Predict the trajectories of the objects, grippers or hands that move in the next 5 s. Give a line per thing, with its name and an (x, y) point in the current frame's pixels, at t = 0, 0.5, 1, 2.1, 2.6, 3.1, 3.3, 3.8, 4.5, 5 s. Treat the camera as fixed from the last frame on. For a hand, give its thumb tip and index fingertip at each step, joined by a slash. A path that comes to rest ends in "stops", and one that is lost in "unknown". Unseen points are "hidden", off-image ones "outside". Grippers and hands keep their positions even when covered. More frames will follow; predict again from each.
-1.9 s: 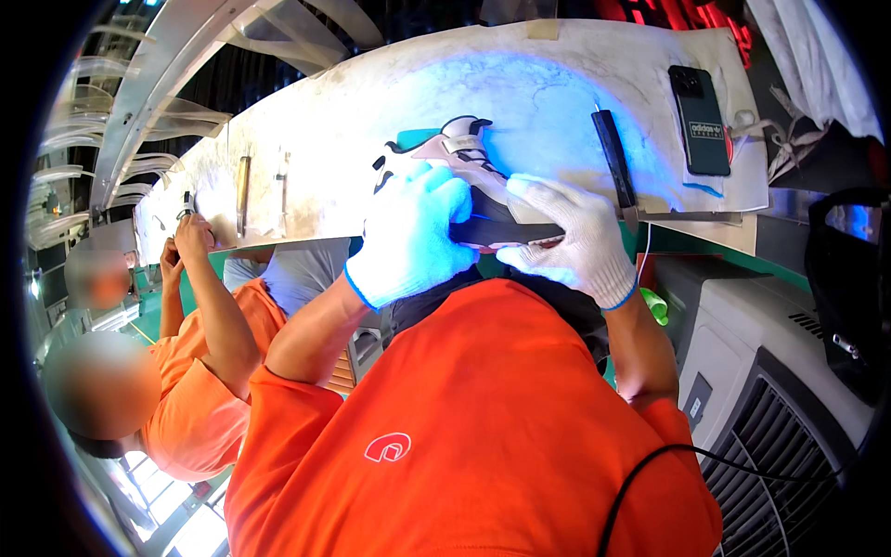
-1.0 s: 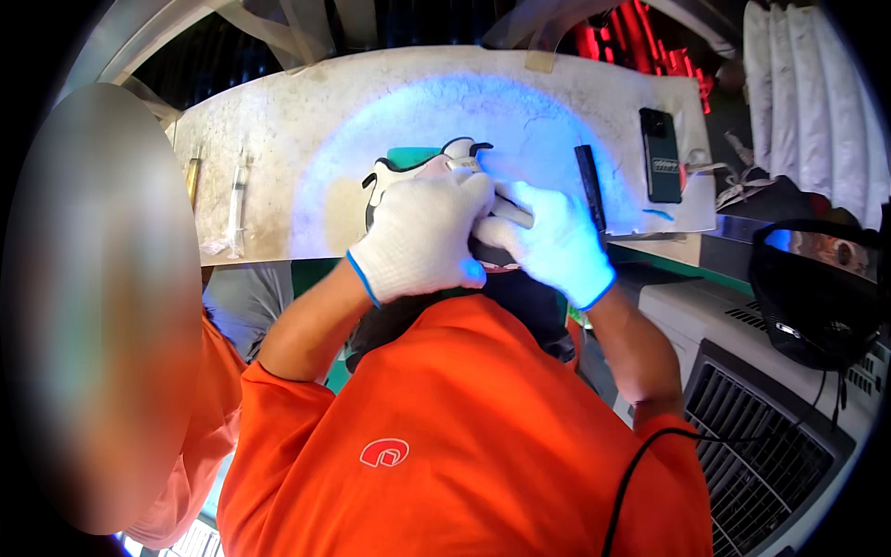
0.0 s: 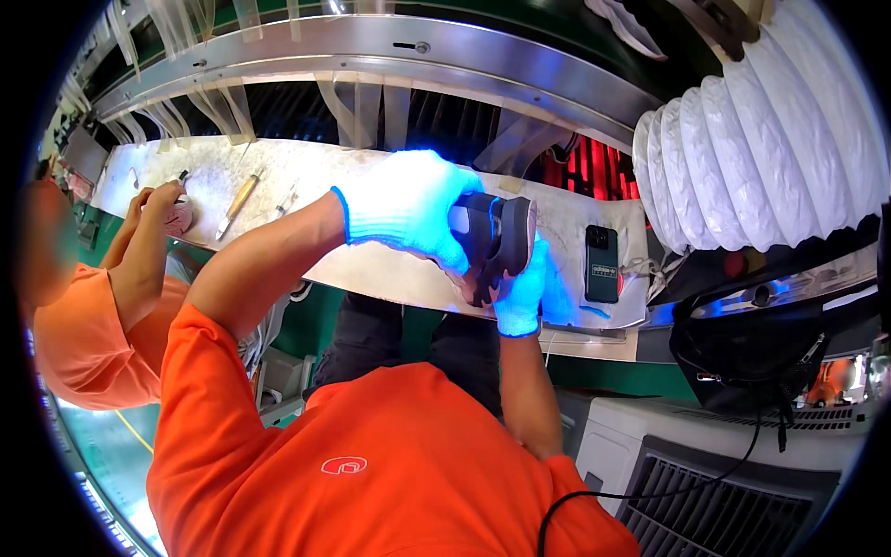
grey and black sneaker with pink sole on a teal last: (487, 244) (515, 251) (496, 212) (411, 355) (407, 349) (404, 347) (404, 347) (407, 344) (411, 341) (434, 324)
left hand: (453, 264)/(469, 198) (477, 266)/(491, 204) (491, 274)/(459, 195) (392, 394)/(391, 362) (395, 394)/(384, 363) (392, 390)/(378, 363) (394, 389)/(376, 362) (397, 394)/(376, 355) (397, 386)/(411, 303) (438, 386)/(422, 291)
right hand: (532, 236)/(511, 209) (541, 259)/(558, 203) (525, 193)/(542, 187) (411, 411)/(417, 375) (400, 401)/(415, 370) (395, 393)/(411, 365) (393, 392)/(409, 364) (396, 386)/(414, 354) (401, 391)/(439, 305) (413, 411)/(462, 302)

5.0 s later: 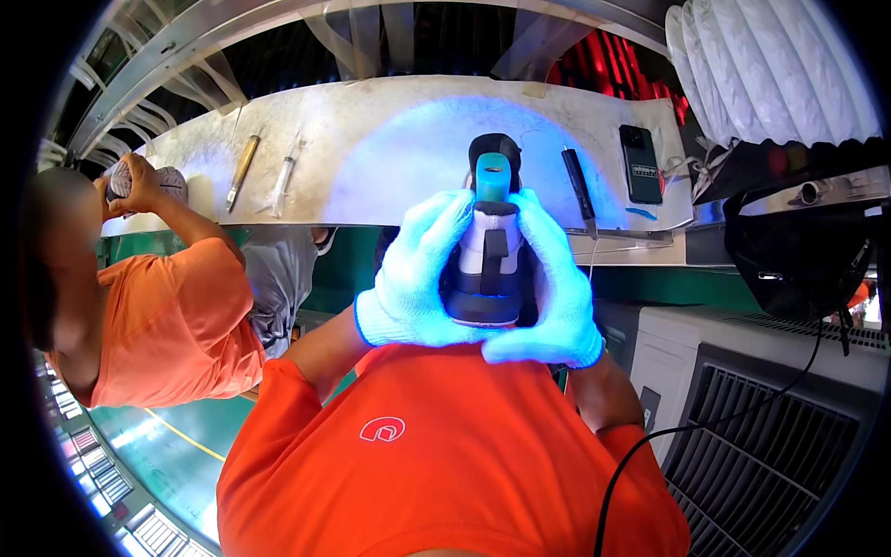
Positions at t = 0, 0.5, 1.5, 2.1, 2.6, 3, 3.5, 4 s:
grey and black sneaker with pink sole on a teal last: (489, 237) (483, 236) (399, 210) (398, 195) (400, 206) (404, 227) (397, 223) (391, 211)
black-handled knife: (579, 188) (579, 188) (538, 193) (446, 170) (449, 180) (479, 202) (416, 190) (430, 176)
left hand: (500, 308)/(474, 198) (502, 307)/(466, 221) (385, 293)/(355, 168) (403, 274)/(379, 140) (418, 264)/(408, 153) (412, 270)/(393, 180) (410, 280)/(385, 185) (402, 287)/(367, 181)
right hand: (479, 342)/(517, 208) (485, 313)/(504, 207) (525, 163)/(522, 157) (480, 72)/(454, 109) (515, 82)/(484, 93) (569, 43)/(528, 96) (422, 79)/(411, 108) (487, 76)/(443, 107)

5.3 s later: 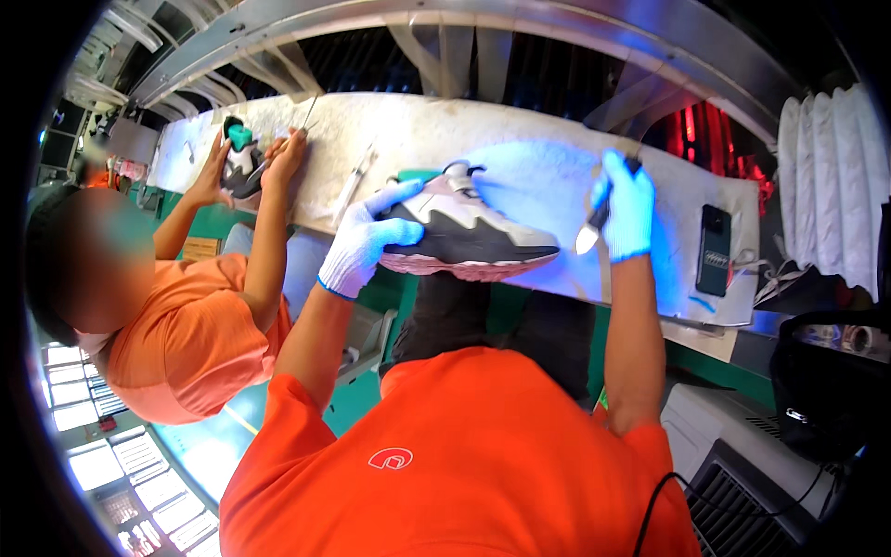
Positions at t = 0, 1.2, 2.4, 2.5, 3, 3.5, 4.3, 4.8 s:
grey and black sneaker with pink sole on a teal last: (459, 230) (545, 228) (538, 236) (538, 236) (544, 236) (541, 233) (539, 238) (533, 245)
black-handled knife: (603, 209) (611, 223) (611, 232) (610, 228) (617, 232) (611, 239) (606, 262) (589, 284)
left hand: (412, 236)/(419, 189) (523, 266)/(549, 166) (529, 277)/(563, 198) (527, 279)/(559, 200) (535, 278)/(565, 196) (537, 271)/(552, 201) (536, 273)/(546, 210) (539, 287)/(558, 234)
right hand: (606, 153)/(607, 164) (575, 198)/(584, 206) (679, 177)/(639, 198) (675, 169)/(636, 194) (679, 190)/(635, 199) (678, 215)/(643, 217) (670, 220)/(638, 231) (552, 298)/(580, 240)

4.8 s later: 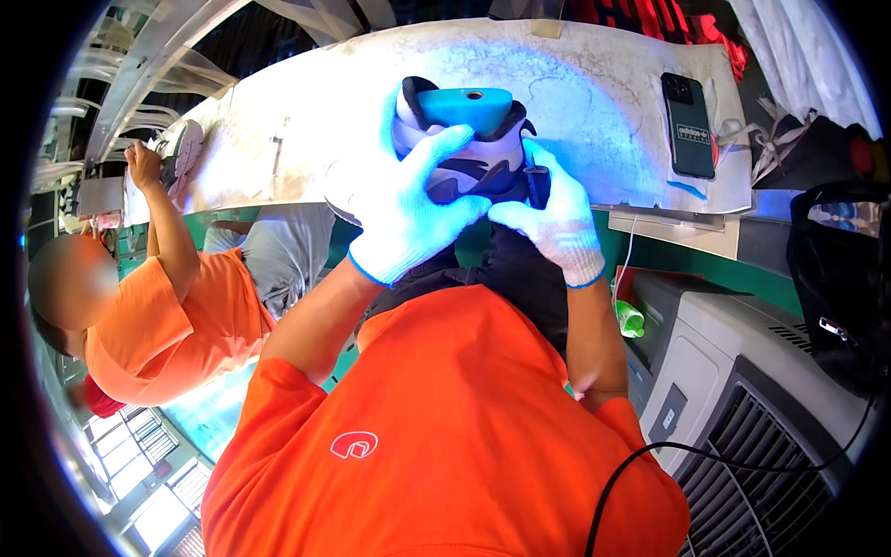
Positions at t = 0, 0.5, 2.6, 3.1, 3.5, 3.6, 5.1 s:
grey and black sneaker with pink sole on a teal last: (452, 156) (452, 159) (454, 148) (459, 149) (458, 142) (457, 139) (450, 179)
black-handled knife: (537, 188) (538, 190) (546, 205) (539, 198) (529, 177) stops
left hand: (473, 202)/(465, 133) (468, 202)/(463, 137) (467, 199)/(414, 95) (464, 206)/(417, 97) (467, 187)/(420, 87) (466, 182)/(419, 81) (449, 216)/(411, 136)
right hand: (493, 212)/(516, 141) (487, 203)/(511, 147) (514, 182)/(517, 170) (576, 136)/(563, 160) (539, 114)/(530, 121) (539, 108)/(531, 119) (520, 131)/(508, 131)

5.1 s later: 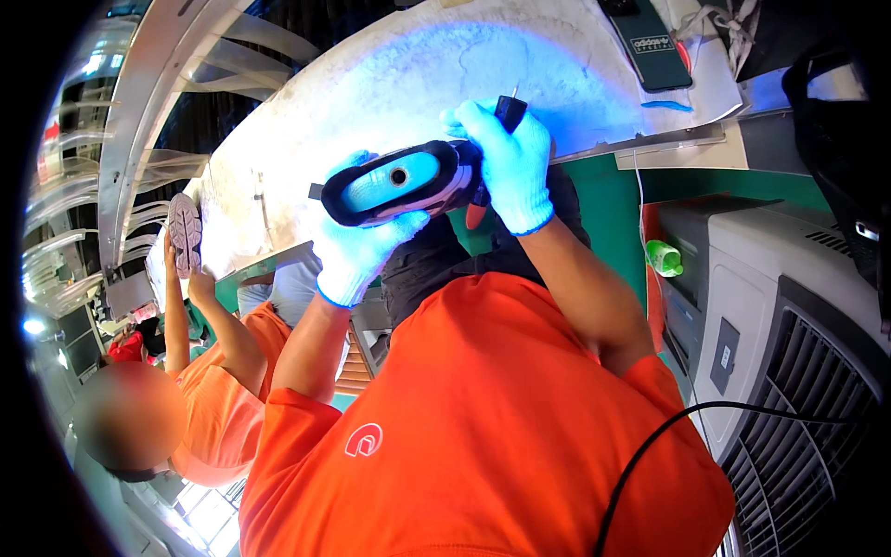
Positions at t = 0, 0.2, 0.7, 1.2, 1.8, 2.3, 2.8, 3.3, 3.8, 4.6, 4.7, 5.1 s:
grey and black sneaker with pink sole on a teal last: (414, 181) (414, 186) (404, 181) (403, 204) (398, 198) (402, 196) (405, 186) (403, 199) (392, 197) (389, 198) stops
black-handled knife: (497, 146) (501, 144) (500, 133) (477, 113) (461, 102) (438, 114) (438, 119) (384, 129) (301, 148) (294, 199) (291, 205) (454, 41)
left hand: (423, 217)/(365, 153) (428, 217)/(370, 160) (378, 224)/(362, 165) (402, 227)/(382, 202) (396, 221)/(378, 190) (404, 221)/(389, 179) (406, 209)/(399, 166) (408, 221)/(400, 197) (419, 229)/(409, 208) (425, 227)/(424, 213) (425, 227)/(423, 216) (425, 224)/(407, 200)
right hand: (465, 109)/(458, 112) (469, 111)/(467, 123) (480, 88)/(466, 96) (429, 118)/(437, 130) (419, 106)/(418, 119) (413, 145)/(411, 148) (403, 142)/(397, 143) (354, 150)/(376, 149) (271, 155)/(290, 165) (301, 226)/(325, 205) (295, 234)/(321, 209) outside/(441, 9)

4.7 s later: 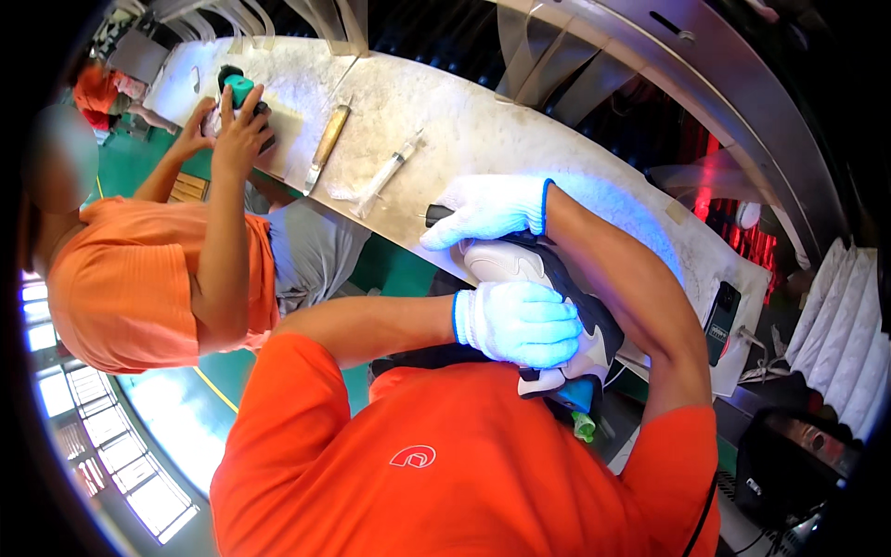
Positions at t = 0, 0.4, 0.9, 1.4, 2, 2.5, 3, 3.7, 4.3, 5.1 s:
grey and black sneaker with pink sole on a teal last: (546, 309) (553, 311) (598, 217) (591, 211) (603, 238) (591, 271) hidden hidden hidden hidden
black-handled knife: (445, 217) (665, 252) (638, 322) (629, 282) (671, 301) (666, 314) (661, 327) stops
soleless sneaker upper on a teal last: hidden hidden hidden hidden hidden hidden hidden hidden (722, 218) (516, 220)
left hand: (551, 348)/(567, 346) (560, 349)/(578, 335) (585, 266)/(592, 181) (568, 241)/(580, 169) (571, 273)/(599, 220) (509, 261)/(504, 180) (521, 243)/(511, 200) (500, 247)/(492, 210) (497, 239)/(482, 203) (525, 277)/(488, 208)
right hand: (428, 245)/(447, 233) (672, 184)/(660, 201) (633, 282)/(628, 286) (602, 263)/(607, 264) (653, 285)/(679, 264) (655, 301)/(649, 258) unknown

